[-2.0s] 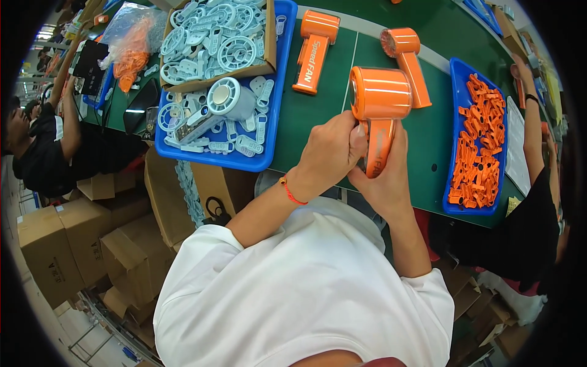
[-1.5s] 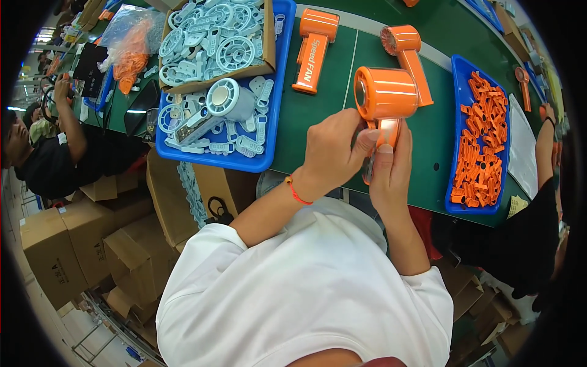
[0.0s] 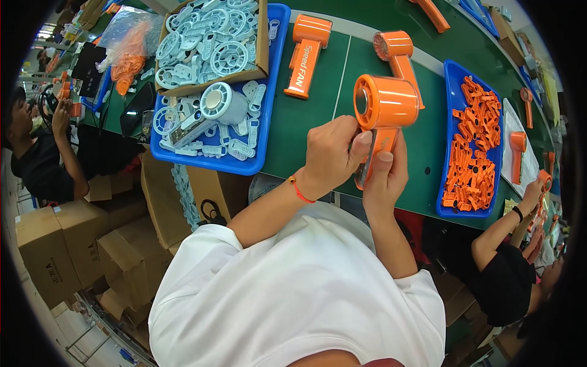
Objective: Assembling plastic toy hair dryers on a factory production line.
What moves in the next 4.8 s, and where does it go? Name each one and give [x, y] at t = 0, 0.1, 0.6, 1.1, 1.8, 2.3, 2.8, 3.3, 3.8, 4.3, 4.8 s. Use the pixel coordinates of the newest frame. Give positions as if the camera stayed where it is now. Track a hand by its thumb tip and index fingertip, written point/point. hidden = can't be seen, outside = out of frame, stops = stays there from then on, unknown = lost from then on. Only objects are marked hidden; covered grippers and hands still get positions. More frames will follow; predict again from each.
orange handheld fan: [384, 124] [387, 120] [391, 126] [419, 124] [330, 124] [336, 131] [323, 121] [347, 116] [365, 116] [367, 121] [377, 127]
orange handheld fan with white grille: [431, 13] [431, 13] [431, 13] [431, 13] [464, 23] [460, 17] [428, 75] stops
small orange plastic cover: hidden hidden [372, 143] [337, 123] [373, 64] stops
small orange plastic cover: hidden hidden hidden hidden hidden hidden [453, 115] [423, 127] [371, 146] stops
left hand: [377, 133]/[355, 137] [379, 129]/[357, 135] [390, 144]/[369, 140] [354, 113]/[340, 125] [338, 139]/[322, 104] [338, 147]/[319, 106] [326, 126]/[331, 111] [357, 156]/[350, 109] [369, 171]/[348, 106] [362, 165]/[346, 112] [367, 169]/[364, 133]
right hand: [386, 153]/[386, 120] [393, 150]/[390, 119] [397, 155]/[400, 126] [420, 150]/[419, 121] [456, 33]/[468, 18] [456, 12]/outside [450, 114]/[457, 112] [395, 166]/[392, 155] [371, 151]/[374, 133] [370, 145]/[374, 140] [384, 144]/[373, 119]

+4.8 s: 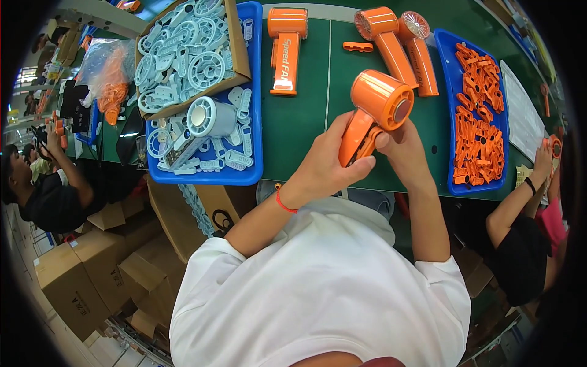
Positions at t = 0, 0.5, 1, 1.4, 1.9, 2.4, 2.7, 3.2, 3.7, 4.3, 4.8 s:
orange handheld fan: [374, 116] [422, 133] [345, 112] [354, 122] [350, 121] [354, 117] [317, 41] outside outside outside outside
orange handheld fan: outside outside outside outside outside outside outside outside outside [333, 114] [338, 112]
small orange plastic cover: hidden hidden hidden hidden hidden hidden hidden hidden hidden [376, 149] [362, 139]
left hand: [371, 162]/[362, 123] [348, 138]/[318, 94] [355, 184]/[363, 178] [353, 143]/[360, 113] [355, 134]/[360, 116] [368, 135]/[369, 86] [356, 41]/[343, 28] outside outside [347, 141]/[342, 114] [351, 148]/[335, 105]
right hand: [383, 135]/[370, 107] [387, 130]/[403, 104] [352, 129]/[353, 98] [372, 153]/[372, 115] [367, 148]/[373, 118] [377, 145]/[384, 112] [428, 27]/[420, 26] outside [464, 97]/[461, 85] [381, 148]/[379, 141] [363, 144]/[360, 129]

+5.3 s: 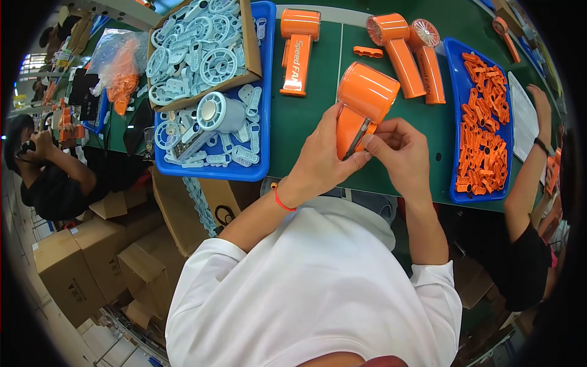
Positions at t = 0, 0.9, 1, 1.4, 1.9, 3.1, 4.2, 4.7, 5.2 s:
orange handheld fan: [361, 110] [380, 123] [380, 123] [381, 118] [378, 107] [363, 136] [380, 116] outside outside
small orange plastic cover: [366, 137] [376, 152] [375, 151] [373, 147] [381, 133] hidden hidden hidden hidden
left hand: [368, 157]/[340, 105] [372, 167]/[361, 119] [372, 166]/[359, 118] [375, 165]/[364, 114] [379, 162]/[369, 112] [363, 150]/[370, 120] [370, 156]/[336, 95] outside outside
right hand: [365, 138]/[371, 133] [386, 146]/[366, 113] [386, 148]/[363, 111] [395, 140]/[365, 99] [366, 146]/[365, 104] [374, 155]/[378, 123] [375, 158]/[388, 116] [462, 141]/[462, 130] [453, 138]/[453, 119]

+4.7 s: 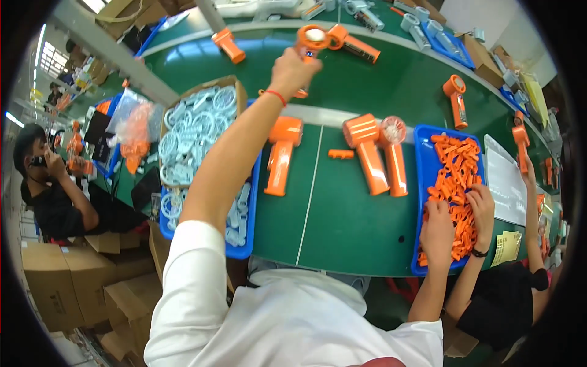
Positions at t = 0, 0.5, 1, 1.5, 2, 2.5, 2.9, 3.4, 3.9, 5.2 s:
orange handheld fan: [307, 57] [461, 108] stops
orange handheld fan: [352, 43] [358, 44] [357, 13] [306, 201] [329, 208] [340, 211] [342, 211] [349, 220] [353, 222] [367, 246]
small orange plastic cover: hidden [428, 227] [371, 230] [362, 234] [341, 232] [344, 232] [342, 232] [347, 239] [345, 243] hidden
left hand: [317, 63]/[298, 59] [385, 55]/[365, 46] [370, 35]/[339, 9] [311, 234]/[298, 188] [338, 255]/[330, 199] [344, 248]/[326, 202] [338, 242]/[327, 205] [343, 251]/[336, 211] [344, 252]/[340, 220] [314, 231]/[318, 224]
right hand: [430, 218]/[430, 208] [415, 221]/[416, 204] [371, 237]/[370, 224] [363, 237]/[365, 221] [343, 236]/[347, 220] [345, 230]/[350, 222] [344, 229]/[351, 224] [354, 236]/[348, 204] [358, 238]/[346, 200] [331, 232]/[335, 228]

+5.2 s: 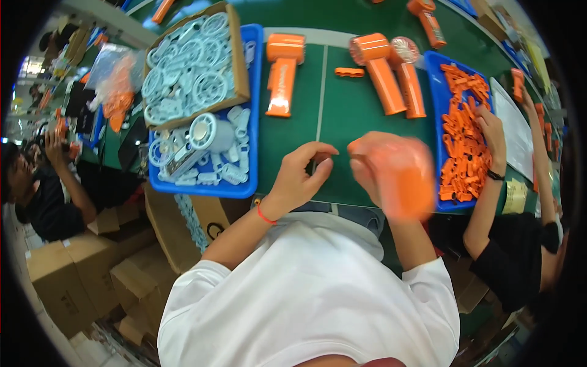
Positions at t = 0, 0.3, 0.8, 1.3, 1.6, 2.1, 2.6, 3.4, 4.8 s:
orange handheld fan: [394, 172] [327, 152] [338, 155] [331, 147] [325, 49] [469, 46] stops
orange handheld fan: outside outside outside outside outside outside outside [343, 143] [367, 150]
small orange plastic cover: hidden hidden hidden hidden hidden hidden hidden [373, 162] [364, 176]
left hand: [328, 161]/[332, 152] [355, 202]/[365, 192] [344, 178]/[345, 151] [340, 173]/[305, 126] [362, 61]/[348, 44] outside [429, 1]/outside [351, 180]/[346, 142] [357, 187]/[346, 142]
right hand: [350, 159]/[354, 153] [342, 166]/[338, 131] [361, 177]/[356, 148] [357, 176]/[366, 142] [419, 124]/[424, 102] [445, 142]/[448, 134] [392, 156]/[398, 147] [375, 168]/[374, 148] [366, 168]/[364, 133]

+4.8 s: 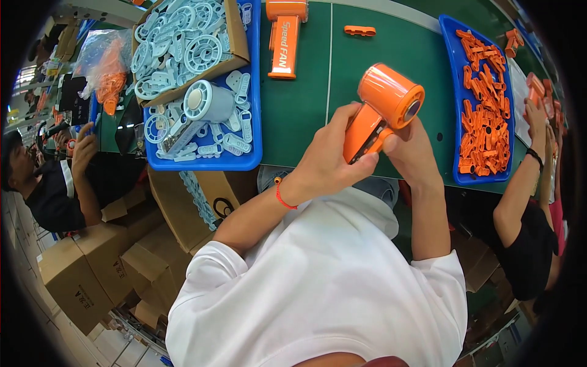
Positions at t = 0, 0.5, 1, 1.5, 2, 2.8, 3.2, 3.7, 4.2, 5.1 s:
orange handheld fan: [381, 113] [384, 116] [387, 115] [388, 112] [438, 151] [364, 96] [370, 94] outside outside outside
orange handheld fan: outside outside outside outside outside outside outside outside outside [341, 87]
small orange plastic cover: hidden hidden hidden hidden hidden hidden hidden hidden [445, 119] [399, 118]
left hand: [372, 154]/[357, 104] [375, 158]/[368, 110] [379, 162]/[374, 116] [382, 156]/[376, 109] [338, 135]/[346, 126] [369, 118]/[377, 94] [376, 118]/[362, 68] outside outside [361, 121]/[339, 89]
right hand: [382, 131]/[376, 95] [388, 128]/[369, 90] [394, 138]/[372, 87] [387, 135]/[371, 87] [376, 130]/[385, 118] [380, 125]/[386, 94] [379, 125]/[390, 89] [466, 126]/[464, 111] [450, 115]/[447, 101] [400, 122]/[402, 99]

